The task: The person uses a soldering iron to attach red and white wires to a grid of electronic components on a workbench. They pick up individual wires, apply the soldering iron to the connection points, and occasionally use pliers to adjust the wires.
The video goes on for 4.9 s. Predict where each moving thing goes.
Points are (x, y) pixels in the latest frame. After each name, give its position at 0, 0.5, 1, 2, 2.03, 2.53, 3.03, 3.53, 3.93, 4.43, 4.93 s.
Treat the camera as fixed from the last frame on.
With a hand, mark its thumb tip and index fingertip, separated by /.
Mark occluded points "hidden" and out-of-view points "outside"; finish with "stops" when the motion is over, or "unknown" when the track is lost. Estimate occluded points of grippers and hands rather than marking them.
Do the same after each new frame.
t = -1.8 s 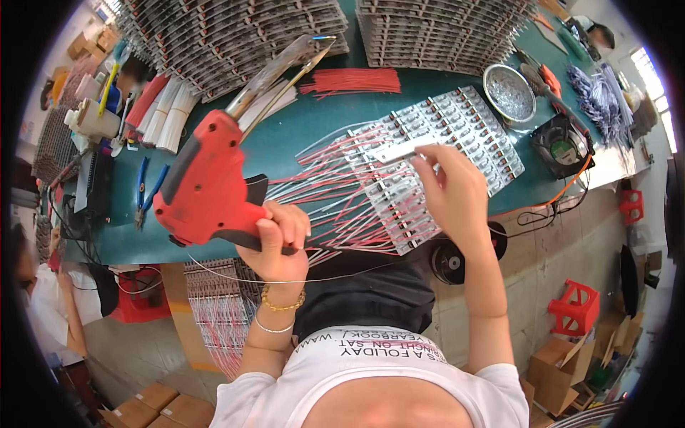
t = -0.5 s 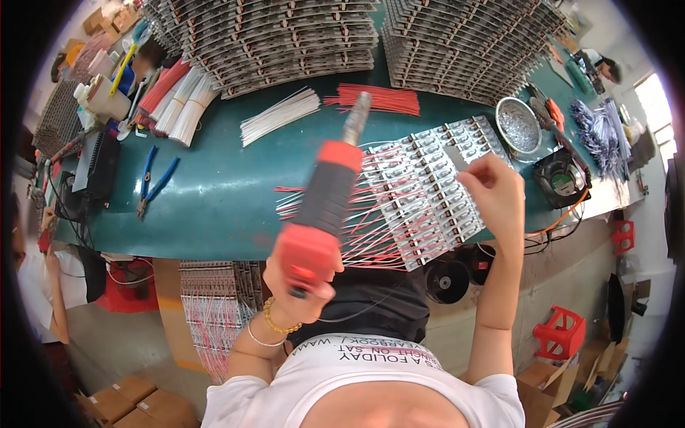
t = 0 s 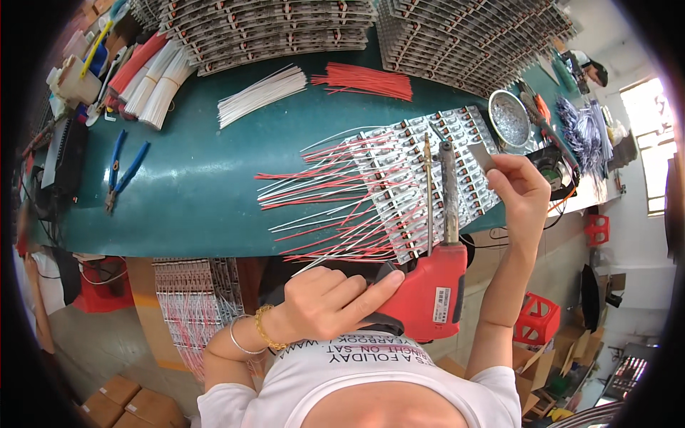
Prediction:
red soldering gun: (430, 287) (430, 281) (429, 277) (424, 279) (424, 279) (422, 281) (420, 283) (417, 273) (370, 256) (443, 225) (513, 239)
flat metal blade: (484, 159) (475, 118) (466, 122) (456, 142) (457, 143) (444, 144) (438, 144) (465, 113) (254, 171) (238, 177) (238, 177)
left hand: (375, 309)/(397, 273) (352, 293)/(398, 269) (351, 289)/(398, 266) (345, 290)/(392, 266) (345, 290)/(392, 267) unknown
right hand: (491, 172)/(494, 155) (498, 121)/(490, 110) (489, 122)/(480, 112) (492, 156)/(480, 130) (492, 156)/(480, 132) (480, 165)/(464, 133) (472, 165)/(459, 136) (480, 125)/(474, 102) (283, 140)/(283, 130) (408, 335)/(384, 301) (498, 262)/(490, 218)

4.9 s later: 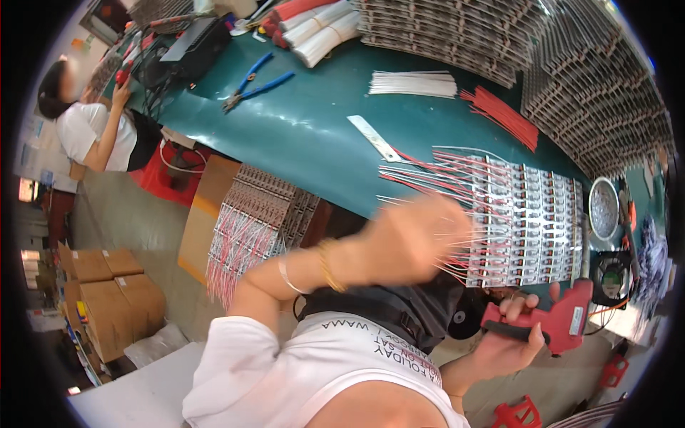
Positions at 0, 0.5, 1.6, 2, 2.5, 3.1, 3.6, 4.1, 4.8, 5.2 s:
red soldering gun: (565, 314) (588, 345) (573, 293) (571, 299) (571, 295) (570, 328) (530, 371) (526, 367) (509, 386) (519, 374)
flat metal blade: (374, 138) (375, 141) (310, 74) (285, 52) (285, 52) (285, 52) hidden hidden hidden hidden
small bunch of white wires: (413, 83) (413, 83) (413, 83) (413, 83) (437, 82) (508, 232) (499, 246) (497, 252) stops
left hand: (449, 237)/(467, 224) (356, 135)/(364, 130) (484, 155)/(492, 146) (455, 99)/(465, 89) (425, 84)/(418, 81) (493, 228)/(493, 225) (495, 247)/(494, 245) stops
right hand: (545, 327)/(555, 287) (574, 347)/(586, 316) (555, 295)/(556, 272) (553, 302)/(553, 280) (554, 298)/(556, 275) (554, 333)/(555, 300) (511, 385)/(511, 348) (510, 394)/(509, 349) (477, 399)/(485, 369) (496, 389)/(502, 354)

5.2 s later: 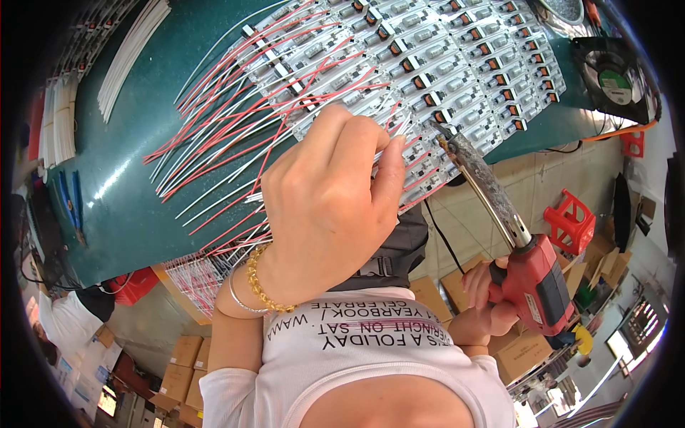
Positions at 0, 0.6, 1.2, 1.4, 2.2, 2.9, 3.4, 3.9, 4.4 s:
red soldering gun: (534, 280) (529, 288) (533, 290) (538, 285) (518, 296) (519, 294) (524, 294) (525, 296) (531, 294)
small bunch of white wires: (377, 159) (348, 178) (350, 178) (350, 182) (348, 192) (347, 192) (344, 191) (344, 192) (348, 197)
left hand: (381, 145)/(372, 148) (397, 153)/(394, 153) (395, 152)/(393, 155) (400, 156)/(395, 153) (398, 173)/(399, 183) (397, 173)/(398, 181) (397, 172)/(398, 180) (398, 170)/(397, 181) (408, 173)/(406, 181)
right hand: (504, 321)/(501, 248) (499, 319)/(498, 260) (508, 335)/(498, 261) (512, 330)/(499, 260) (496, 337)/(488, 273) (494, 333)/(488, 264) (499, 338)/(490, 263) (496, 336)/(492, 263) (510, 333)/(498, 263)

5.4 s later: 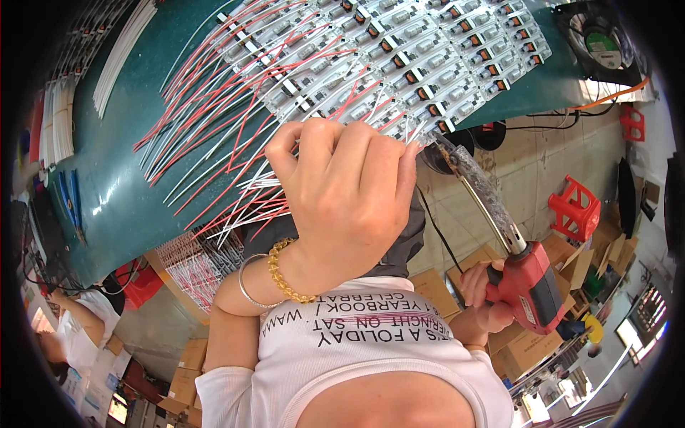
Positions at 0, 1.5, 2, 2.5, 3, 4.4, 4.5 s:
red soldering gun: (529, 282) (584, 210) (589, 214) (555, 233) (120, 215) (56, 294) (57, 298)
blue-handled pliers: (73, 209) (73, 209) (84, 211) (177, 122) (154, 158) (96, 129) (96, 133)
left hand: (395, 147)/(391, 154) (86, 165)/(78, 168) (107, 227)/(96, 222) (248, 188)/(234, 168) (225, 273)/(203, 223) (107, 338)/(114, 309) (109, 339)/(116, 310)
right hand: (500, 325)/(493, 254) (558, 242)/(536, 163) (571, 283)/(516, 170) (525, 333)/(449, 175) (280, 380)/(209, 305) (132, 154)/(180, 120) (135, 155)/(178, 132)

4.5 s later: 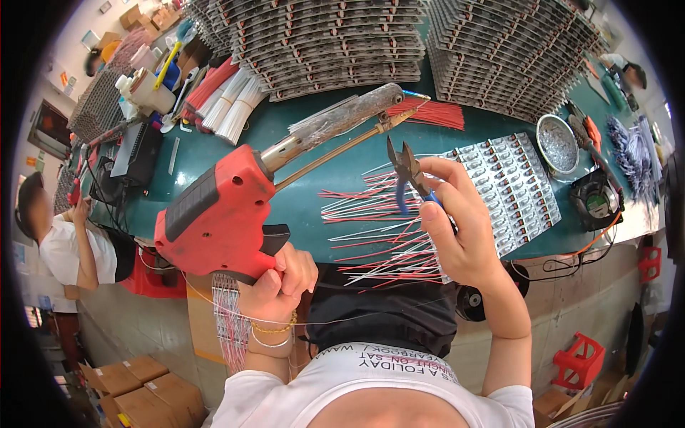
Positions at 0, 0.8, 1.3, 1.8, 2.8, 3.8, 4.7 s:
red soldering gun: (223, 211) (235, 213) (238, 219) (236, 226) (240, 232) (245, 235) (169, 256)
blue-handled pliers: (412, 185) (413, 174) (413, 177) (414, 180) (413, 180) (411, 180) (262, 204)
left hand: (261, 277)/(281, 265) (272, 277)/(289, 267) (287, 262)/(294, 272) (293, 263)/(293, 278) (280, 265)/(292, 270) (300, 271)/(298, 272) (182, 322)/(239, 278)
right hand: (420, 206)/(431, 210) (413, 202)/(416, 208) (411, 203)/(413, 207) (412, 206)/(412, 208) (411, 205)/(411, 206) (411, 206)/(417, 211) (268, 224)/(270, 206)

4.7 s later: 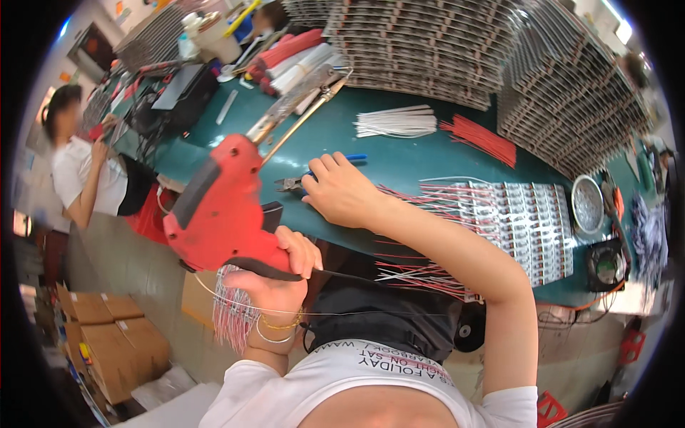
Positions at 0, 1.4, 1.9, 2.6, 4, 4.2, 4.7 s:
red soldering gun: (219, 203) (549, 323) (558, 303) (561, 301) (554, 290) (553, 287) (551, 284)
left hand: (213, 278)/(289, 246) (501, 348)/(510, 319) (496, 338)/(504, 317) (490, 335)/(494, 323) (472, 349)/(483, 323) stops
right hand: (311, 202)/(318, 185) (515, 335)/(522, 298) (535, 325)/(531, 288) (543, 326)/(535, 289) (560, 324)/(515, 267) (561, 321)/(515, 266) (559, 319)/(514, 267)

